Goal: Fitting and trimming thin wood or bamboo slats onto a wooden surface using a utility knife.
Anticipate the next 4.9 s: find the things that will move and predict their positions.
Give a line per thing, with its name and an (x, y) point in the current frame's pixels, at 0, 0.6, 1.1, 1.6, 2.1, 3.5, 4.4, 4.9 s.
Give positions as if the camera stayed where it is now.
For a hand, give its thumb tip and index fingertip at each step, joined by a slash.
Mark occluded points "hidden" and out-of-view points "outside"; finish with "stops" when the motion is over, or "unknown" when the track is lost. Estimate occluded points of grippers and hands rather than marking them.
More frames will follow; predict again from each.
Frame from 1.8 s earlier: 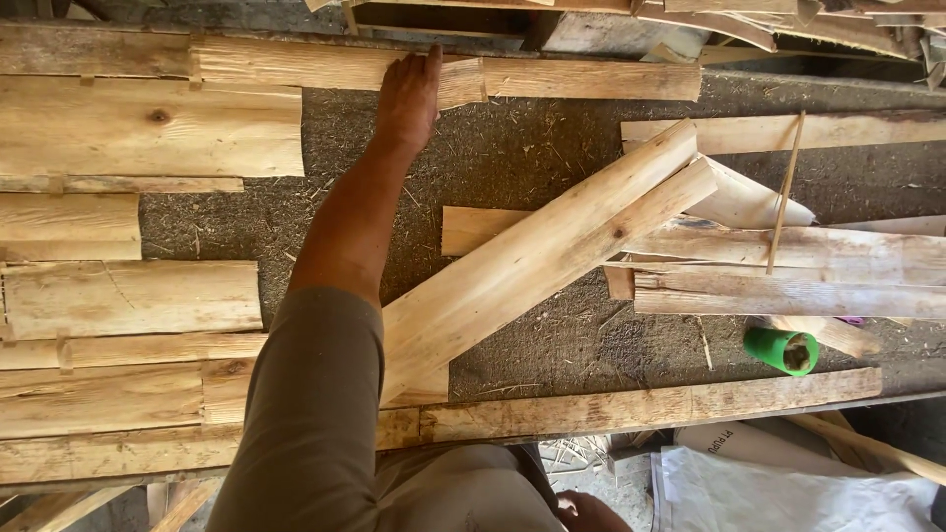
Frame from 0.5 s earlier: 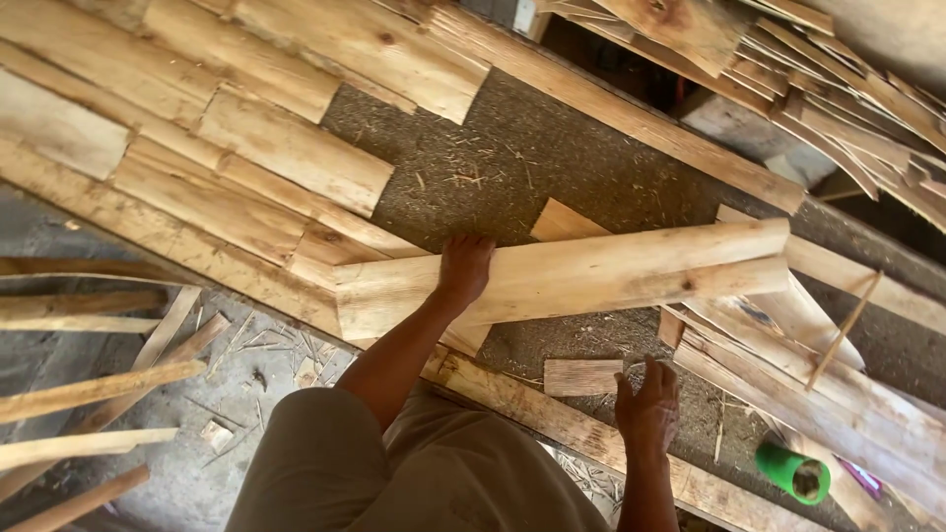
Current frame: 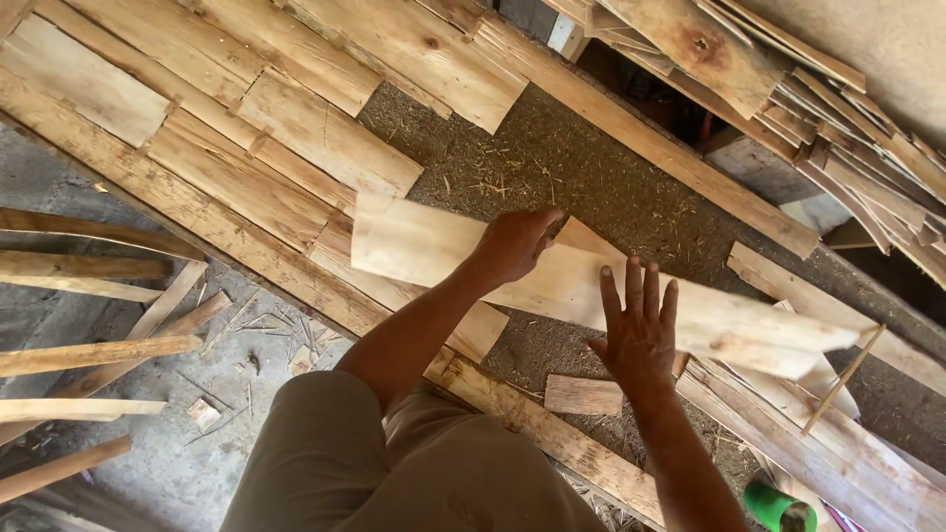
long wide pale veneer slat: (591, 288) (656, 264) (715, 233) (699, 218) (694, 211) (689, 206) stops
left hand: (550, 238)/(551, 224) (638, 192)/(662, 143) (502, 91)/(513, 78) (510, 110)/(516, 92) (535, 126)/(518, 88) (526, 119)/(537, 88) (536, 113)/(536, 85) (532, 120)/(525, 70)
right hand: (585, 342)/(611, 269) (647, 297)/(682, 223) (706, 272)/(739, 189) (694, 250)/(712, 169) (690, 249)/(704, 169) (679, 247)/(701, 171) (677, 241)/(689, 180) (667, 226)/(683, 183)

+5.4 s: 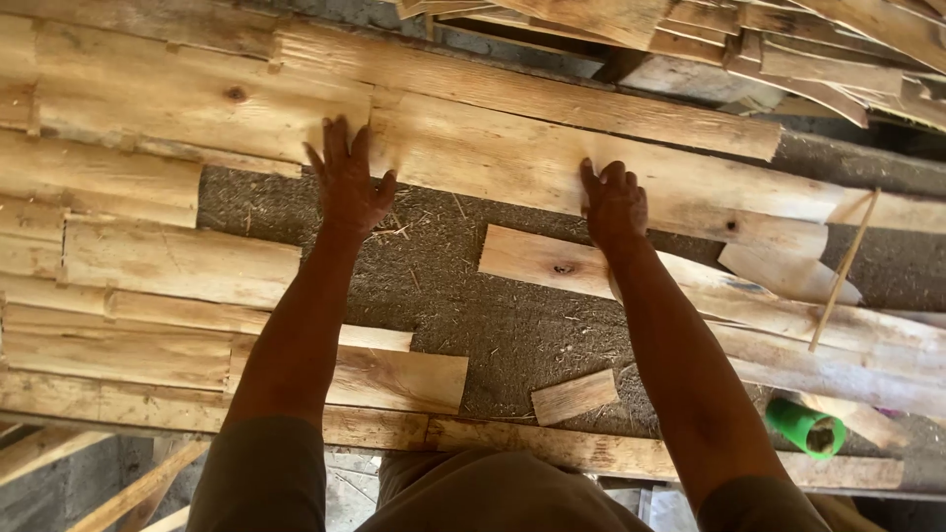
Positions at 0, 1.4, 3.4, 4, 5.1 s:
long wide pale veneer slat: (599, 174) (619, 195) stops
red utility knife: hidden hidden (926, 469) (611, 227) (592, 187)
left hand: (397, 163)/(365, 121) (577, 213)/(573, 180) (569, 212)/(580, 169) (571, 220)/(581, 170) (578, 215)/(587, 169)
right hand: (586, 214)/(584, 162) (768, 432)/(780, 419) (874, 449)/(895, 445) (606, 258)/(632, 219) (588, 226)/(609, 175)

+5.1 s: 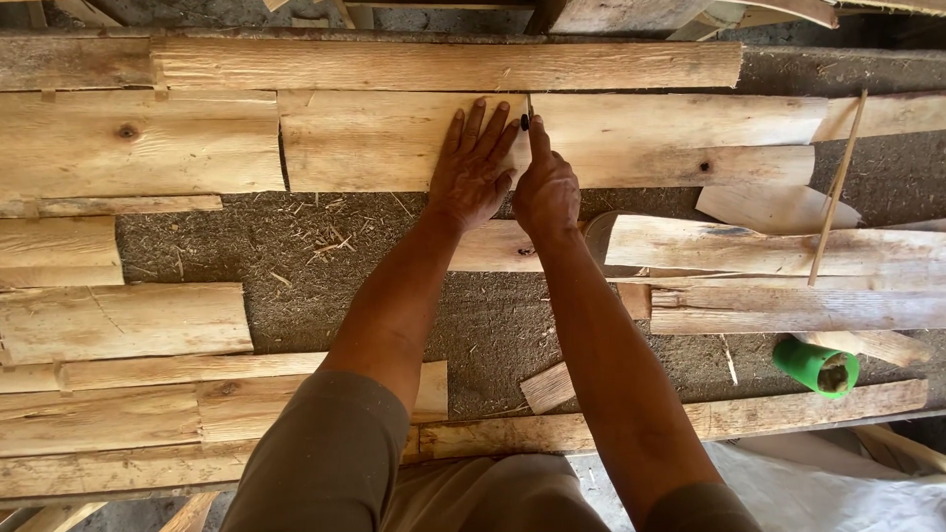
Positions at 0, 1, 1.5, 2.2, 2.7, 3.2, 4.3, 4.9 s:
red utility knife: (529, 136) (531, 158) (533, 171) (532, 200) (531, 211) (530, 229) (533, 139) (534, 149)
right hand: (534, 180)/(544, 119) (540, 194)/(542, 141) (541, 209)/(541, 158) (546, 240)/(541, 190) (542, 255)/(541, 203) (538, 268)/(539, 218) (536, 183)/(546, 122) (544, 175)/(538, 135)

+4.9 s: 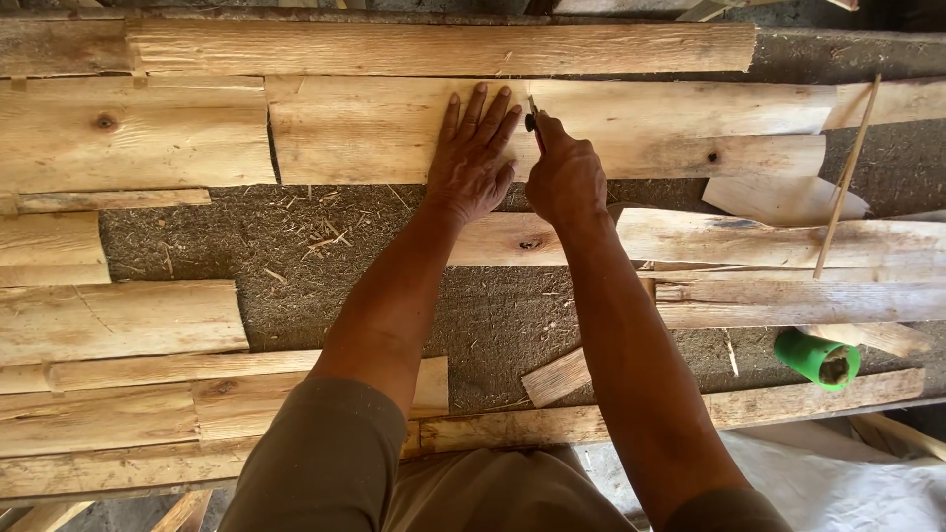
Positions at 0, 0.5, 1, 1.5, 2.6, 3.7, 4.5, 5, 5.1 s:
red utility knife: (538, 134) (537, 155) (537, 187) (536, 219) (533, 124) (536, 150) (535, 223) (508, 294) (509, 294)
right hand: (549, 161)/(543, 119) (545, 181)/(541, 142) (549, 212)/(540, 178) (547, 238)/(540, 204) (535, 152)/(549, 109) (548, 170)/(540, 133) (549, 242)/(539, 212) (519, 302)/(515, 288) (515, 300)/(513, 285)

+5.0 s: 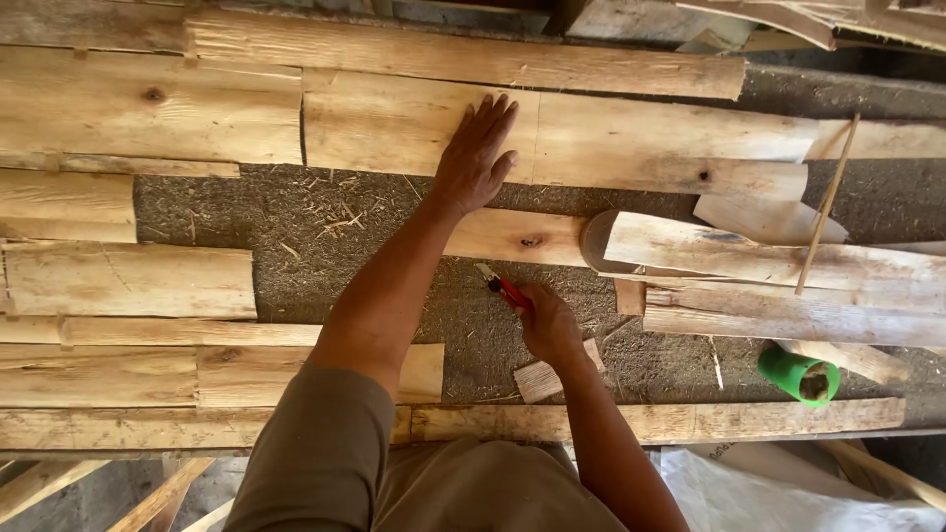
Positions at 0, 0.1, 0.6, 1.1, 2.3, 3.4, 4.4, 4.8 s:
long wide pale veneer slat: (562, 140) (562, 140) (562, 140) (562, 140) (584, 134) (685, 163) stops
short rectangular veneer piece: hidden hidden hidden hidden hidden (360, 118) (422, 224) (460, 152)
left hand: (515, 150)/(511, 104) (489, 144)/(483, 104) (319, 162)/(288, 159) (294, 168)/(281, 166) (354, 101)/(344, 92) (295, 154)/(290, 149) (381, 164)/(389, 140) (261, 134)/(266, 97)
right hand: (519, 301)/(516, 288) (516, 299)/(515, 285) (550, 183)/(544, 144) (550, 168)/(552, 119) (574, 164)/(549, 114) (574, 169)/(548, 108) (520, 187)/(522, 176) (570, 164)/(570, 164)

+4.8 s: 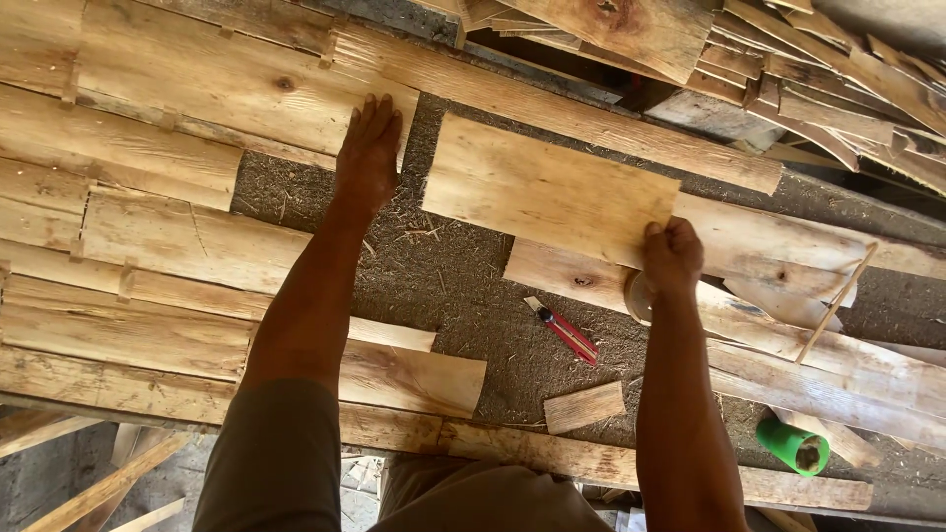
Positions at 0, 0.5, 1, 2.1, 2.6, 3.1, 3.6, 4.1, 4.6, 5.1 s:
short rectangular veneer piece: (550, 192) (521, 168) (515, 163) (508, 161) (503, 159) (507, 159) (509, 167) (508, 167) (508, 166) (502, 160)
left hand: (381, 140)/(397, 109) (396, 141)/(399, 106) (396, 146)/(405, 110) (417, 151)/(414, 120) (395, 149)/(411, 117) (407, 171)/(416, 120) (412, 195)/(414, 126) (413, 192)/(415, 123) (413, 191)/(413, 124) (394, 166)/(409, 124)
right hand: (650, 222)/(650, 222) (613, 191)/(614, 194) (606, 188)/(605, 191) (585, 195)/(601, 187) (574, 201)/(605, 175) (572, 202)/(607, 177) (608, 179)/(611, 180) (610, 178)/(612, 180) (603, 184)/(609, 181) (578, 196)/(594, 182)

